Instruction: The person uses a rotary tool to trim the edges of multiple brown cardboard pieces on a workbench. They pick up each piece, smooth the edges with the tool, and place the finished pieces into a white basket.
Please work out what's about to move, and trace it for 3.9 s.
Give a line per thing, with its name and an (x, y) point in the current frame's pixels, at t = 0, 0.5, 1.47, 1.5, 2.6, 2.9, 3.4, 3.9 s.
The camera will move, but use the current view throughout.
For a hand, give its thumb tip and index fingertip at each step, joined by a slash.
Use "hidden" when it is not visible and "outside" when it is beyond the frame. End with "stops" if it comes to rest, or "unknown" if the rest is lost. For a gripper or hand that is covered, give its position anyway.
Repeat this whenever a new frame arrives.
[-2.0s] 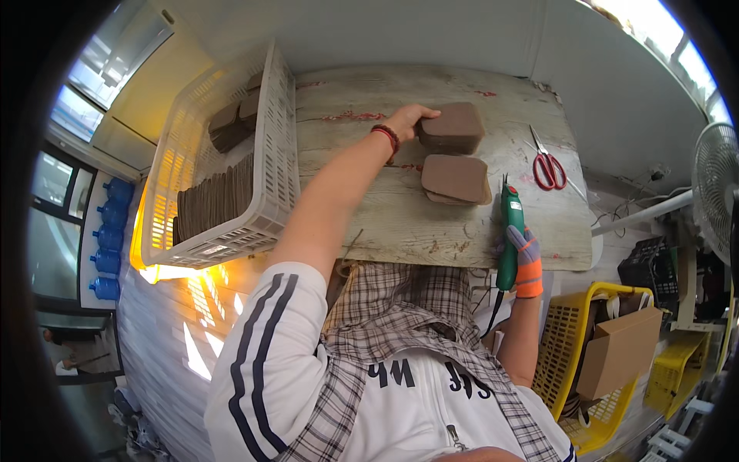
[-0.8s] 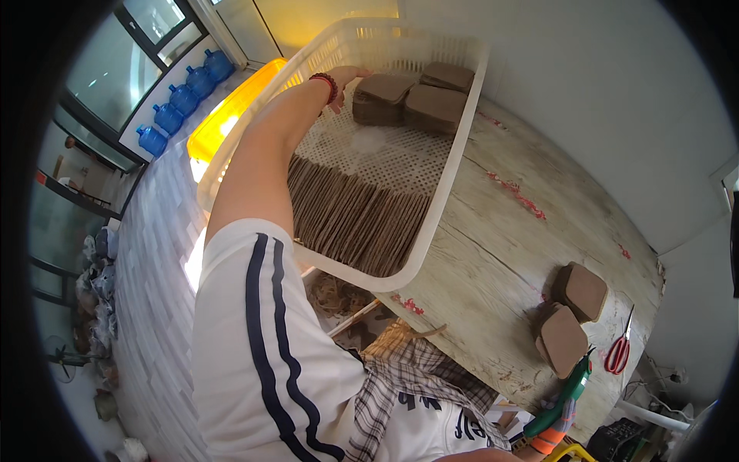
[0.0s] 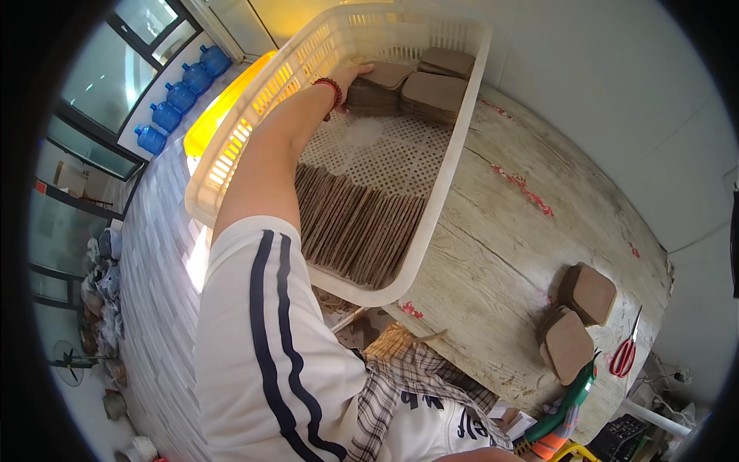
stack of brown cardboard pieces: (378, 87) (373, 85) (531, 284) (529, 280) (533, 286) stops
left hand: (375, 65)/(352, 79) (371, 66)/(358, 73) (527, 270)/(510, 247) (525, 267)/(508, 246) (417, 75)/(396, 86) (426, 75)/(419, 87) (425, 76)/(420, 84) (428, 78)/(426, 84)

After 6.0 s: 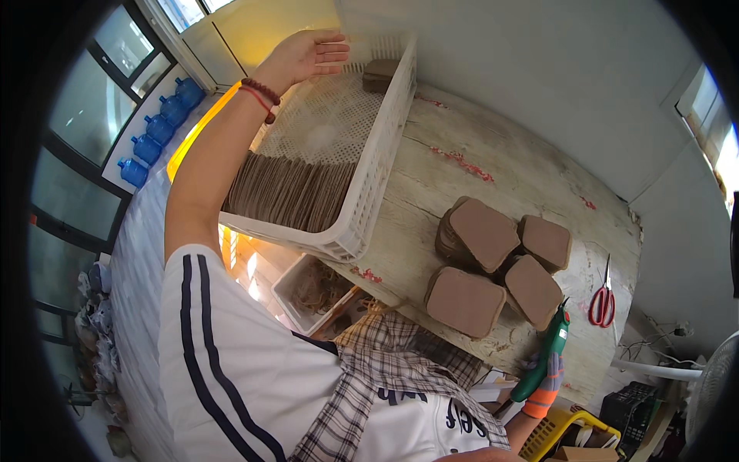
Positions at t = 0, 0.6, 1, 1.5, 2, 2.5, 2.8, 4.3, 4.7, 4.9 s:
stack of brown cardboard pieces: (532, 290) (532, 290) (532, 290) (532, 290) (532, 290) (532, 290) (532, 290) (538, 291) (553, 274) (560, 288)
stack of brown cardboard pieces: (477, 234) (477, 234) (477, 234) (477, 234) (477, 234) (477, 234) (477, 234) (490, 216) (510, 193) (514, 199)
stack of brown cardboard pieces: (464, 301) (464, 301) (464, 301) (464, 301) (464, 301) (464, 301) (464, 301) (486, 274) (507, 249) (506, 245)
stack of brown cardboard pieces: (380, 75) (387, 73) (387, 74) (378, 57) (361, 67) (476, 260) (559, 229) (589, 228) stops
left hand: (338, 35)/(344, 44) (382, 64)/(366, 71) (384, 66)/(379, 71) (369, 39)/(367, 42) (314, 32)/(336, 21) (452, 261)/(460, 245) (552, 223)/(549, 212) (494, 282)/(495, 240) (516, 258)/(515, 215) (526, 266)/(528, 228)
right hand: (556, 354)/(548, 352) (560, 362)/(547, 361) (559, 360)/(548, 356) (562, 365)/(548, 365) (555, 352)/(551, 348) (551, 343)/(550, 339) (551, 343)/(551, 337) (551, 341)/(552, 335) (551, 342)/(551, 336) (554, 355)/(552, 348)

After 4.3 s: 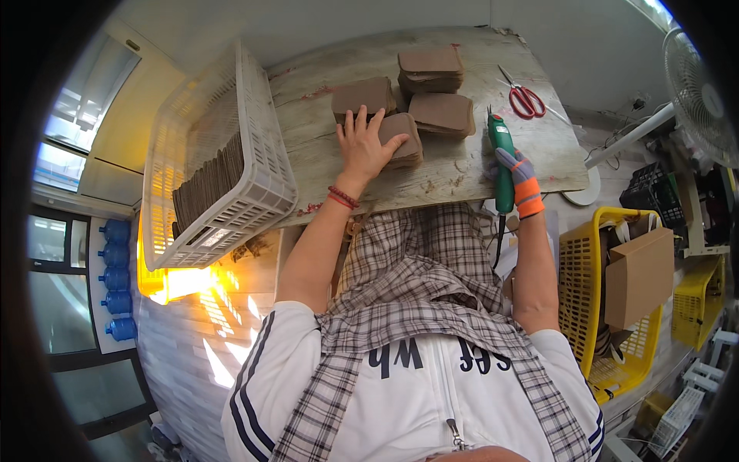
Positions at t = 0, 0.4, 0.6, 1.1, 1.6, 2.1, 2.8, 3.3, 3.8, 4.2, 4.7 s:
green electric trimming tool: (502, 152) (502, 150) (513, 156) (512, 193) (508, 197) (506, 202) (485, 193) (478, 199) (483, 196) (493, 190) (498, 202)
stack of brown cardboard pieces: (441, 114) (446, 97) stops
stack of brown cardboard pieces: (363, 98) (367, 75) stops
stack of brown cardboard pieces: (396, 140) (404, 112) (387, 123) stops
brown cardboard piece: hidden hidden hidden hidden hidden (396, 106) (397, 113) (418, 120) (434, 136) (448, 155) (437, 160)
left hand: (404, 138)/(381, 111) (409, 111)/(385, 87) (413, 105)/(392, 81) (431, 217)/(423, 179) (356, 150)/(351, 134) (385, 118)/(373, 95) (395, 123)/(389, 113) (419, 133)/(413, 120) (437, 151)/(434, 133) (450, 168)/(451, 150) (428, 173)/(429, 151)
right hand: (498, 150)/(499, 149) (499, 150)/(498, 150) (511, 157)/(508, 157) (507, 195)/(510, 191) (500, 204)/(505, 197) (496, 211)/(503, 205) (479, 211)/(485, 203) (472, 219)/(478, 207) (477, 214)/(483, 203) (486, 209)/(489, 200) (495, 225)/(499, 214)

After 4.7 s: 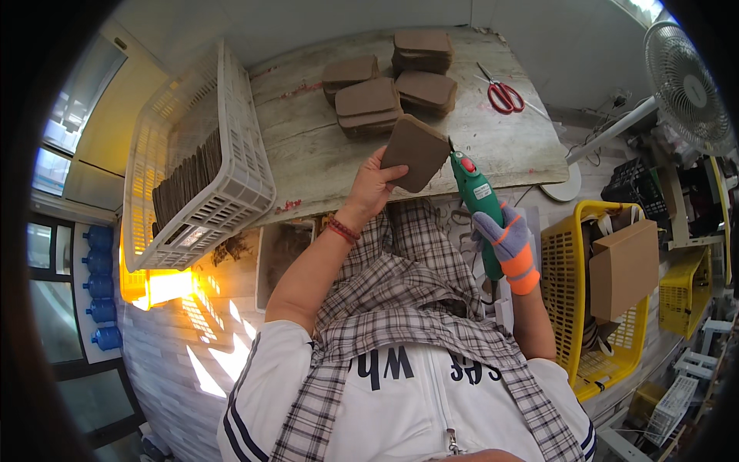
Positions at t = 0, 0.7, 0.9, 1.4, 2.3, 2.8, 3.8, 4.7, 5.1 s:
green electric trimming tool: (477, 194) (460, 207) (458, 211) (453, 221) (436, 215) (459, 218) (459, 196) (475, 182) (482, 188)
brown cardboard piece: (415, 154) (405, 187) (393, 191) (374, 185) (386, 219) (330, 171) stops
brown cardboard piece: hidden hidden hidden hidden hidden (370, 97) (386, 119) (426, 148) (423, 157)
left hand: (406, 167)/(407, 145) (393, 194)/(402, 173) (384, 194)/(393, 176) (370, 172)/(368, 163) (394, 204)/(397, 195) (323, 143)/(314, 124) (388, 129)/(381, 118) (430, 162)/(429, 146) (418, 169)/(417, 150)
right hand: (474, 217)/(478, 207) (456, 228)/(460, 214) (457, 230)/(460, 218) (457, 241)/(457, 232) (439, 233)/(441, 223) (456, 230)/(458, 226) (454, 212)/(458, 205) (469, 197)/(471, 197) (478, 205)/(481, 202)

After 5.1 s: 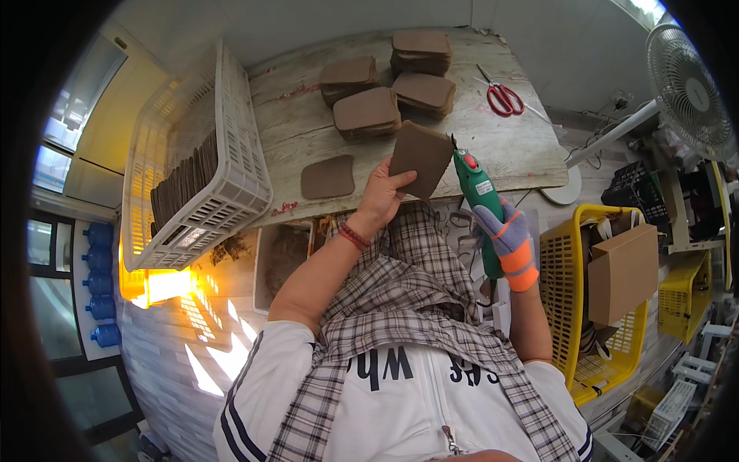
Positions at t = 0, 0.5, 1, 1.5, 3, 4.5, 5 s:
green electric trimming tool: (479, 192) (465, 211) (463, 212) (454, 221) (458, 225) (448, 230) (448, 231)
brown cardboard piece: (420, 159) (406, 176) (396, 189) (385, 186) (325, 172) stops
left hand: (414, 173)/(415, 153) (393, 183)/(400, 161) (385, 185)/(384, 171) (380, 172)/(377, 165) (290, 404)/(251, 388) unknown
right hand: (474, 210)/(478, 207) (464, 231)/(469, 217) (462, 229)/(464, 222) (455, 238)/(457, 231) (453, 238)/(456, 233) (441, 243)/(444, 238) (442, 244)/(446, 239)

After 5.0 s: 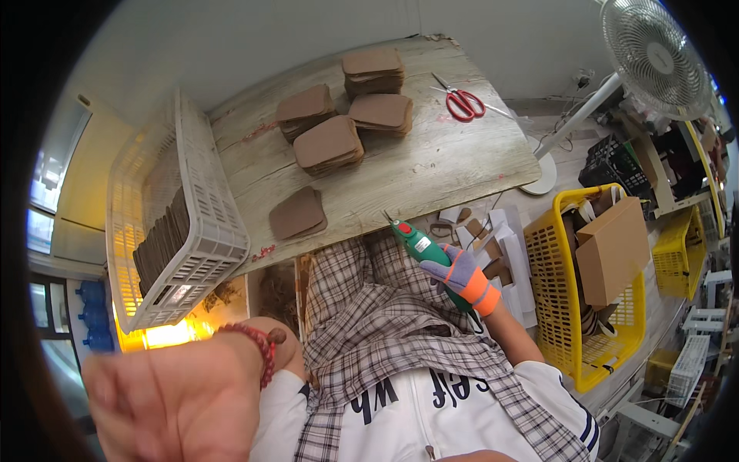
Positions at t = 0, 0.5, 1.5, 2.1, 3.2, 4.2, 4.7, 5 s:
green electric trimming tool: (426, 251) (430, 247) (426, 216) (433, 210) (443, 231) (426, 241) (422, 247) (418, 246)
brown cardboard piece: (326, 140) (333, 138) (334, 146) (371, 163) (369, 202) (349, 216) (361, 234) (367, 244)
right hand: (422, 266)/(426, 258) (428, 260)/(432, 253) (424, 236)/(427, 230) (431, 230)/(434, 225) (446, 252)/(448, 237) (431, 260)/(432, 250) (425, 264)/(428, 254) (421, 263)/(424, 253)

